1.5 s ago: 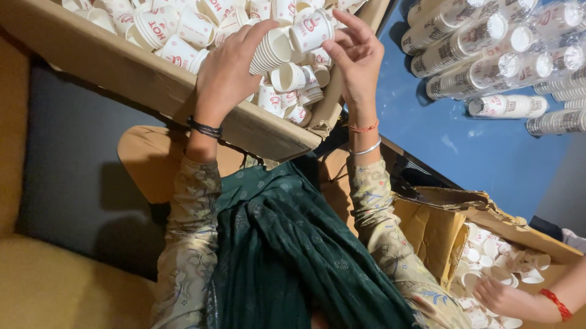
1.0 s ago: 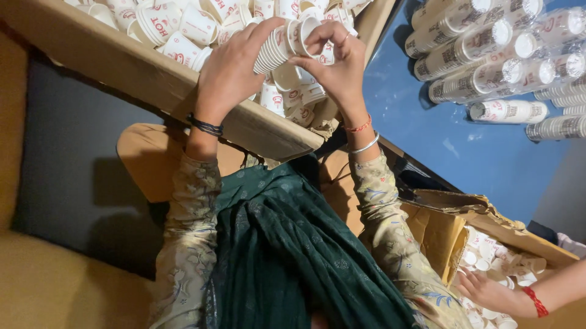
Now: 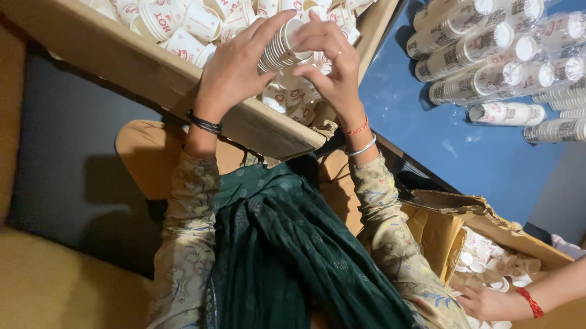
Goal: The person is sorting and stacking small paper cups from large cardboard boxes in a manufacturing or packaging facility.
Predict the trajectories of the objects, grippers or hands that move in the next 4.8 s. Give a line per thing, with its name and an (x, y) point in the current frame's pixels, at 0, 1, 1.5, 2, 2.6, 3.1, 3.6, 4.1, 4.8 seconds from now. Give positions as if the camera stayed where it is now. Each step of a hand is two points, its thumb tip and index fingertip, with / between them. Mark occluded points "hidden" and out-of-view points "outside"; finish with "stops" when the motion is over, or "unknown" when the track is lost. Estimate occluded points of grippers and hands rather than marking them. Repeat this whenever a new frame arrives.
tall stack of paper cups: (275, 48) (263, 36) (265, 42) (266, 40) (270, 43) (275, 45) (276, 51) (271, 33) (273, 57)
short stack of paper cups: hidden (332, 47) (313, 54) (324, 50) (338, 51) (341, 51) (300, 55) hidden hidden
short stack of paper cups: (312, 88) (312, 88) (312, 88) (312, 88) (312, 88) (312, 88) (312, 88) (309, 80) (337, 67)
left hand: (275, 75)/(288, 11) (247, 57)/(267, 13) (248, 58)/(275, 19) (246, 56)/(271, 15) (247, 58)/(272, 19) (247, 59)/(276, 21) (254, 66)/(281, 30) (256, 60)/(263, 7) (249, 66)/(281, 34)
right hand: (309, 48)/(316, 40) (349, 42)/(357, 36) (333, 52)/(323, 39) (343, 45)/(346, 36) (353, 44)/(359, 32) (350, 50)/(353, 23) (313, 45)/(313, 33) (321, 77)/(310, 60) (340, 63)/(353, 56)

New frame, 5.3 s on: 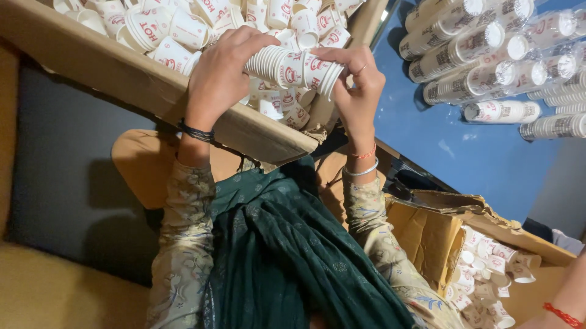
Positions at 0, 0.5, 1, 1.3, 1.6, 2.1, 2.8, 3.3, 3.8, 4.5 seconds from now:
tall stack of paper cups: (263, 62) (270, 59) (269, 59) (271, 60) (273, 59) (277, 59) (252, 55) (221, 84) (215, 82) (211, 75)
short stack of paper cups: (320, 74) (330, 74) (328, 76) (337, 70) (330, 71) (312, 65) hidden hidden hidden hidden
left hand: (244, 68)/(275, 44) (242, 66)/(274, 39) (241, 66)/(273, 38) (245, 69)/(274, 37) (245, 68)/(274, 36) (247, 71)/(275, 36) (261, 91)/(242, 40) (245, 92)/(221, 53) (243, 92)/(196, 49) (239, 85)/(199, 42)
right hand: (330, 70)/(327, 57) (336, 71)/(345, 56) (338, 70)/(340, 58) (343, 66)/(352, 57) (343, 61)/(342, 52) (330, 60)/(325, 31) (310, 58)/(290, 46) (291, 151)/(266, 146) (283, 127)/(278, 124) (233, 103)/(210, 84)

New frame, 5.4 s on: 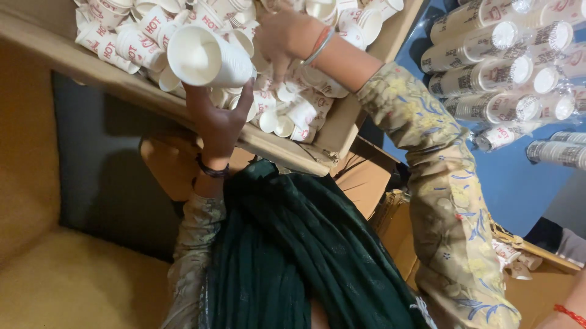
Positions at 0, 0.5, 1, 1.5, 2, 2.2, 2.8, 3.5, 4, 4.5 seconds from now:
tall stack of paper cups: (212, 60) (209, 47) (222, 36) (230, 42) (243, 45) (247, 48) (249, 48) (285, 80) (287, 93) (269, 98)
left hand: (252, 83)/(216, 60) (248, 76)/(196, 46) (251, 72)/(191, 43) (254, 78)/(198, 42) (259, 81)/(212, 44) (261, 83)/(215, 43) (252, 80)/(197, 45) (274, 105)/(262, 64) (274, 95)/(244, 63) (264, 92)/(245, 43)
right hand: (280, 85)/(275, 61) (335, 46)/(323, 44) outside (310, 45)/(312, 20) outside (300, 42)/(296, 13) (318, 66)/(298, 53) (328, 64)/(334, 33) (314, 103)/(292, 60) (282, 134)/(274, 93)

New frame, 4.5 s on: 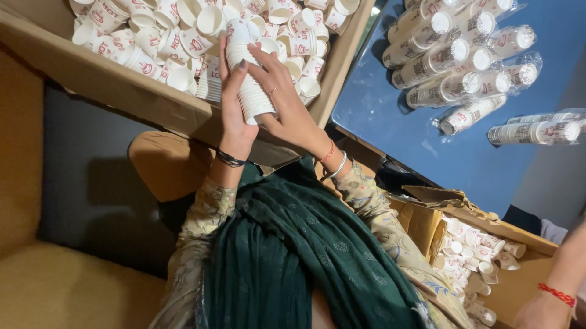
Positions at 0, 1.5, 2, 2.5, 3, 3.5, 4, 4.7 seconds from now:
tall stack of paper cups: (247, 73) (270, 76) (268, 77) (268, 76) (268, 76) (235, 66) (220, 60) (209, 51)
single paper cup: hidden hidden hidden hidden hidden hidden (290, 88) (262, 88)
left hand: (242, 68)/(225, 33) (258, 67)/(260, 38) (256, 66)/(259, 40) (256, 66)/(258, 39) (254, 65)/(258, 39) (216, 54)/(234, 41) (198, 42)/(220, 33) (183, 40)/(189, 29)
right hand: (260, 105)/(250, 63) (264, 105)/(267, 64) (262, 110)/(264, 65) (259, 108)/(263, 66) (259, 109)/(262, 66) (269, 114)/(267, 81) (282, 110)/(280, 85) (260, 108)/(283, 79)

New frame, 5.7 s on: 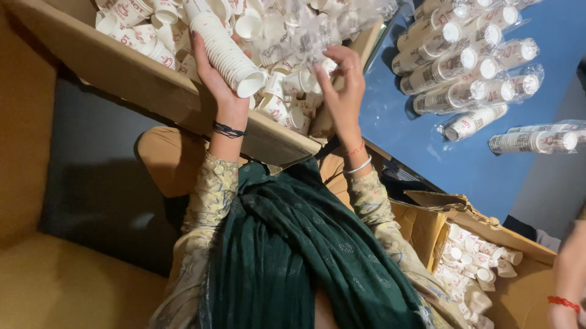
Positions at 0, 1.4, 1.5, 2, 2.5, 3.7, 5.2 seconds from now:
tall stack of paper cups: (224, 49) (363, 79) (367, 79) (369, 85) (370, 101) (336, 130) (319, 107)
clear plastic sleeve: hidden hidden hidden (311, 43) (290, 76) (300, 73) (302, 90)
left hand: (194, 39)/(205, 22) (273, 8)/(264, 10) outside (286, 57)/(271, 59) (290, 114)/(287, 109) (297, 109)/(298, 103) (318, 130)/(317, 128)
right hand: (313, 69)/(325, 53) (390, 101)/(374, 60) (395, 101)/(380, 61) (393, 104)/(381, 69) (397, 116)/(384, 82) (362, 137)/(339, 111) (334, 129)/(337, 108)

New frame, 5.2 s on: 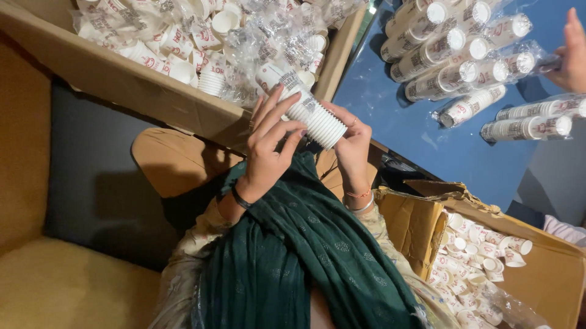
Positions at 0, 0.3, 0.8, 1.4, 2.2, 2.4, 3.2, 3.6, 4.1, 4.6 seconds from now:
tall stack of paper cups: (302, 105) (310, 102) (315, 80) (317, 55) (323, 73) (321, 76) (305, 69) (359, 121) (459, 129) (463, 107)
clear plastic sleeve: (284, 90) (304, 99) (315, 80) (317, 53) (323, 73) (321, 76) (305, 69) (359, 121) (459, 129) (463, 107)
left hand: (301, 129)/(299, 127) (314, 128)/(311, 126) (287, 70)/(280, 71) (316, 100)/(288, 12) (323, 92)/(318, 37) (316, 95)/(323, 51) (311, 79)/(282, 67) (341, 118)/(328, 82) (256, 130)/(272, 93) (189, 194)/(245, 195)
right hand: (322, 127)/(323, 105) (336, 108)/(348, 100) (338, 63)/(349, 52) (338, 17)/(349, 19) (342, 114)/(341, 108) (321, 96)/(330, 85) (330, 117)/(370, 90) (341, 131)/(362, 98) (433, 122)/(459, 122) (429, 109)/(466, 113)

